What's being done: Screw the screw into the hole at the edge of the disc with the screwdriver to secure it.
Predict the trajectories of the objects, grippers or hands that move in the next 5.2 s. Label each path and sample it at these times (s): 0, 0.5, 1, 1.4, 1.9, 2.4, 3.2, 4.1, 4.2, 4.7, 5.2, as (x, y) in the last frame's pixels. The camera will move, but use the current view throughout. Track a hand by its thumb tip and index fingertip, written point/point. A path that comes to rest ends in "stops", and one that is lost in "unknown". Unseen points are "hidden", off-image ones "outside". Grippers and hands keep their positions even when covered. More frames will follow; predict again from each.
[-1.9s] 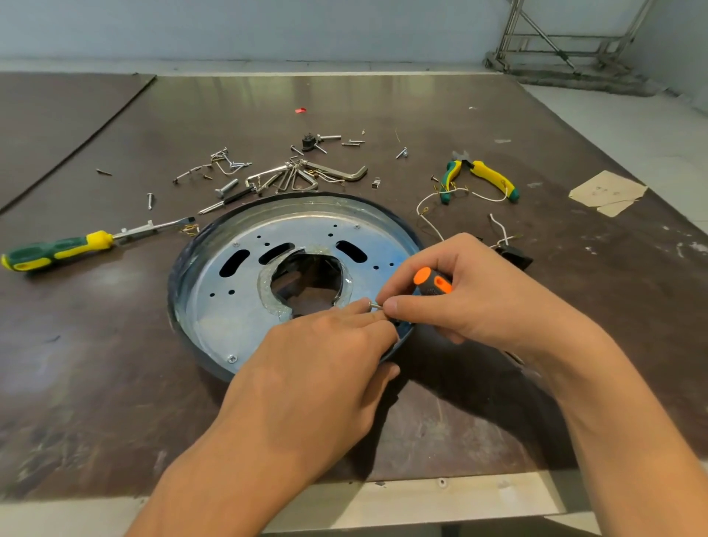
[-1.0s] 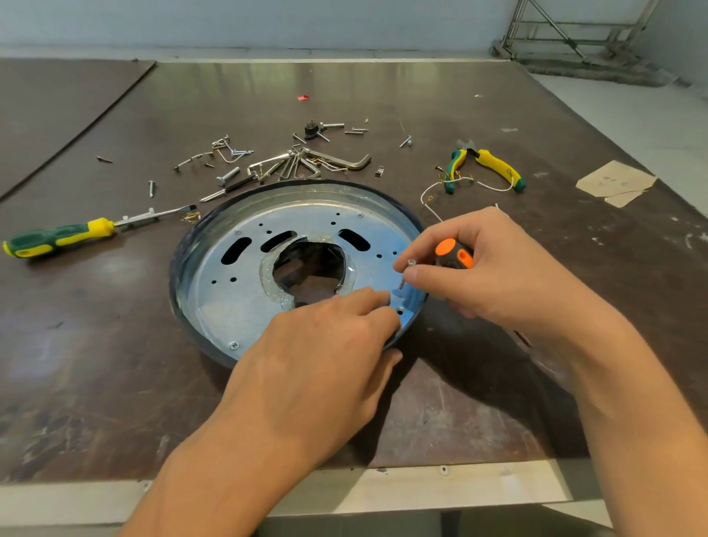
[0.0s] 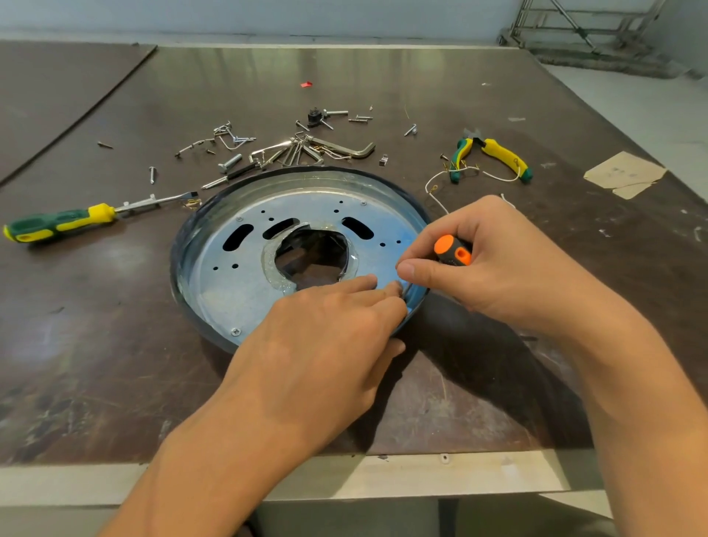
black and orange screwdriver: (456, 254) (471, 248) (475, 237) (460, 253) (472, 238) (446, 251) (514, 271) (469, 203) (470, 202) (467, 204) (441, 207)
small silver screw: (402, 283) (412, 292) hidden hidden hidden hidden (404, 298) stops
left hand: (406, 334)/(408, 306) (398, 343)/(408, 316) (409, 341)/(416, 272) (408, 338)/(413, 289) (408, 334)/(406, 300) (435, 283)/(421, 300) (380, 278)/(412, 279) (355, 292)/(414, 276) (354, 290)/(410, 276) (360, 287)/(411, 279) (382, 280)/(413, 272)
right hand: (396, 269)/(400, 276) (426, 266)/(398, 256) (417, 248)/(404, 236) (418, 266)/(396, 254) (427, 244)/(407, 231) (408, 264)/(386, 246) (462, 186)/(449, 190) (487, 172)/(491, 122) (485, 170)/(490, 119) (476, 168)/(475, 128) (471, 126)/(425, 132)

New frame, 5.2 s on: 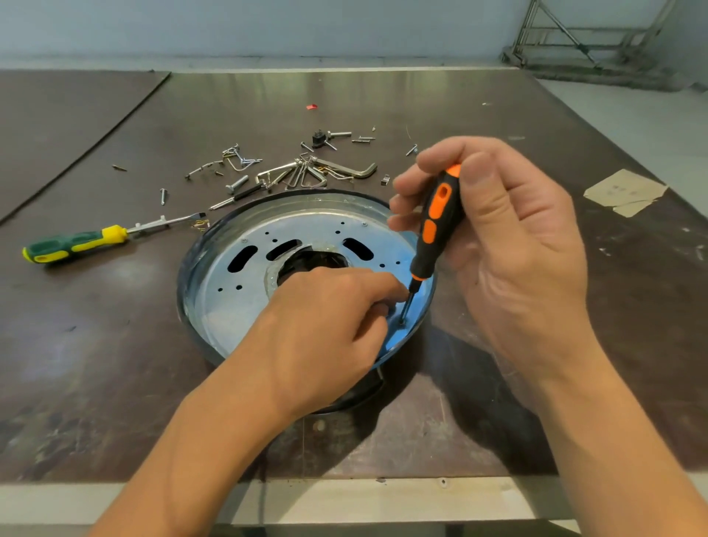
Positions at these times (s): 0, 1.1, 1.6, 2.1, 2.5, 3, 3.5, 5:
black and orange screwdriver: (433, 235) (419, 239) (424, 242) (419, 237) (424, 238) (429, 235) (418, 243) (430, 248)
right hand: (459, 160)/(416, 165) (390, 202)/(422, 173) (430, 176)/(423, 174) (431, 181)/(397, 176) (444, 175)/(402, 159) (461, 169)/(410, 176) (413, 194)/(409, 175) (419, 184)/(426, 181)

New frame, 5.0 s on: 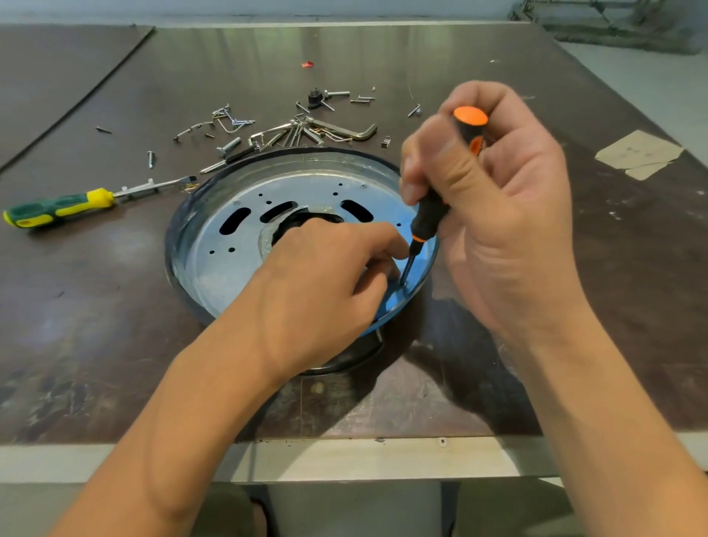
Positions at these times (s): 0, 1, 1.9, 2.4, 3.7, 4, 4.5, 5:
right hand: (425, 122)/(433, 119) (471, 110)/(412, 114) (453, 116)/(412, 114) (476, 105)/(417, 105) (454, 117)/(411, 122) (432, 122)/(420, 125) (462, 115)/(419, 119) (423, 140)/(427, 111)

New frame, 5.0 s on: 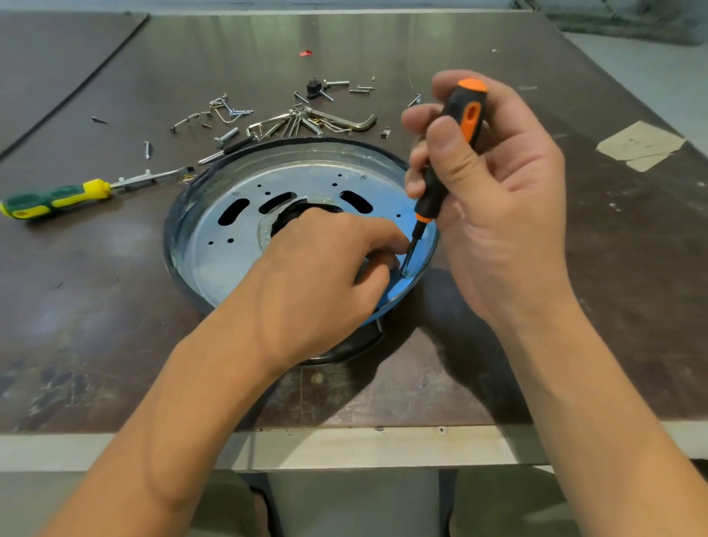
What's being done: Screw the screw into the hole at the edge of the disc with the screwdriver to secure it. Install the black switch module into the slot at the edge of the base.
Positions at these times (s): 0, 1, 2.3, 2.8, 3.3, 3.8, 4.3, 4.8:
round blue and black metal base: (300, 240) (301, 238) (300, 235) (292, 145) (246, 192) (303, 245) (290, 240) (311, 229)
black and orange screwdriver: (441, 172) (551, 133) (444, 221) stops
black and red rocker switch: hidden (525, 248) (530, 247) (525, 183) (378, 203) (400, 189) (440, 156) (493, 172)
left hand: (387, 252)/(415, 243) (409, 235)/(389, 277) (411, 299)/(415, 259) (241, 110)/(294, 112) (90, 152)/(161, 161) (195, 257)/(154, 197) (296, 278)/(315, 265) (368, 268)/(365, 251)
right hand: (423, 128)/(427, 98) (595, 46)/(573, 58) (531, 259)/(519, 235) (518, 199)/(519, 156) (374, 217)/(357, 179) (399, 199)/(383, 171) (453, 162)/(415, 144) (512, 152)/(432, 169)

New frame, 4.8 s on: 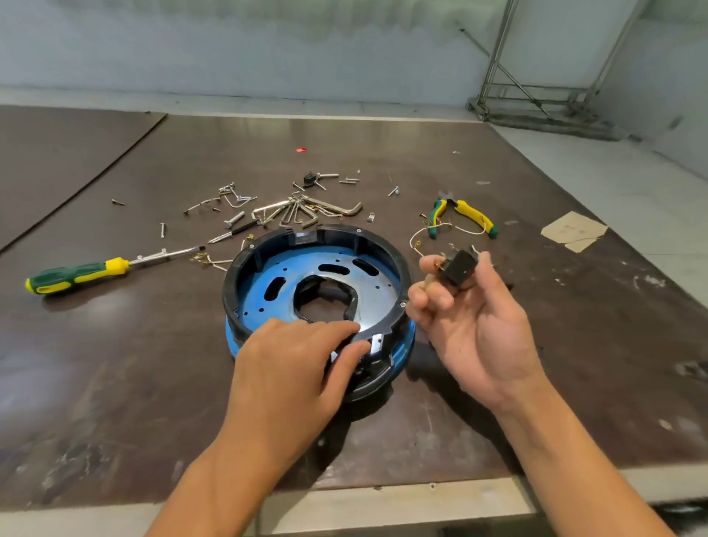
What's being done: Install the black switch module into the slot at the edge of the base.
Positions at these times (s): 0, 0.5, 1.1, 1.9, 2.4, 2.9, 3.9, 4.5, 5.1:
black and red rocker switch: (458, 267) (425, 298) (410, 341) (406, 344) (404, 342) (400, 338) stops
black and red rocker switch: (467, 292) (467, 292) (467, 292) (467, 292) (467, 292) (467, 292) hidden (475, 305) (434, 299)
left hand: (367, 342)/(362, 326) (377, 335)/(362, 330) (385, 342)/(363, 339) (387, 346)/(358, 344) (391, 345)/(361, 341) (396, 351)/(364, 337) (390, 343)/(363, 337) (388, 346)/(367, 333) (385, 347)/(365, 333)
right hand: (470, 253)/(413, 263) (422, 318)/(411, 276) (413, 360)/(394, 318) (408, 361)/(402, 338) (405, 360)/(401, 326) (403, 344)/(402, 325) (451, 289)/(445, 271) (470, 315)/(465, 279) (445, 298)/(440, 264)

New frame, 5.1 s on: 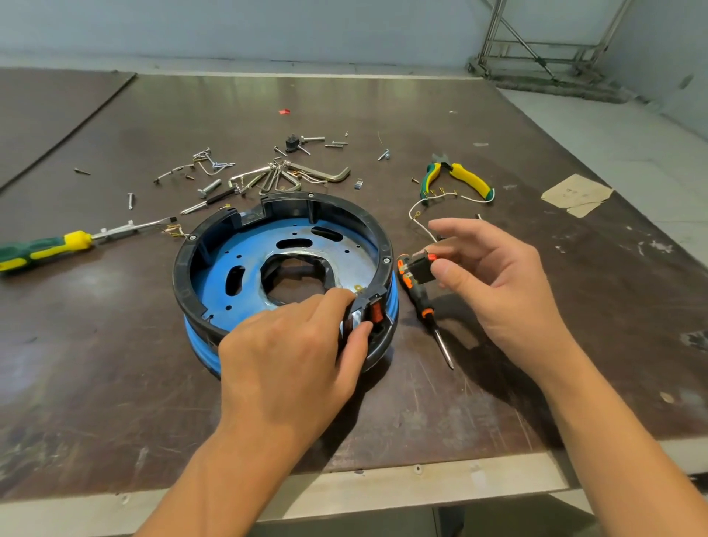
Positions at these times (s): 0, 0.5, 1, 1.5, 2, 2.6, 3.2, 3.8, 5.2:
black and red rocker switch: (421, 268) (381, 308) (361, 341) (365, 343) (375, 324) (369, 322) (360, 315) (359, 314) (360, 299)
left hand: (366, 322)/(346, 307) (370, 320)/(349, 285) (361, 319)/(362, 306) (357, 338)/(349, 272) (365, 331)/(356, 290) (371, 323)/(356, 296) (374, 317)/(357, 295) (372, 312)/(357, 293) (333, 316)/(329, 287)
right hand: (434, 267)/(429, 229) (395, 298)/(386, 283) (372, 327)/(371, 312) (380, 353)/(353, 322) (375, 342)/(388, 345) (369, 342)/(380, 344) (370, 339)/(377, 334) (371, 319)/(386, 320) (506, 337)/(502, 305)

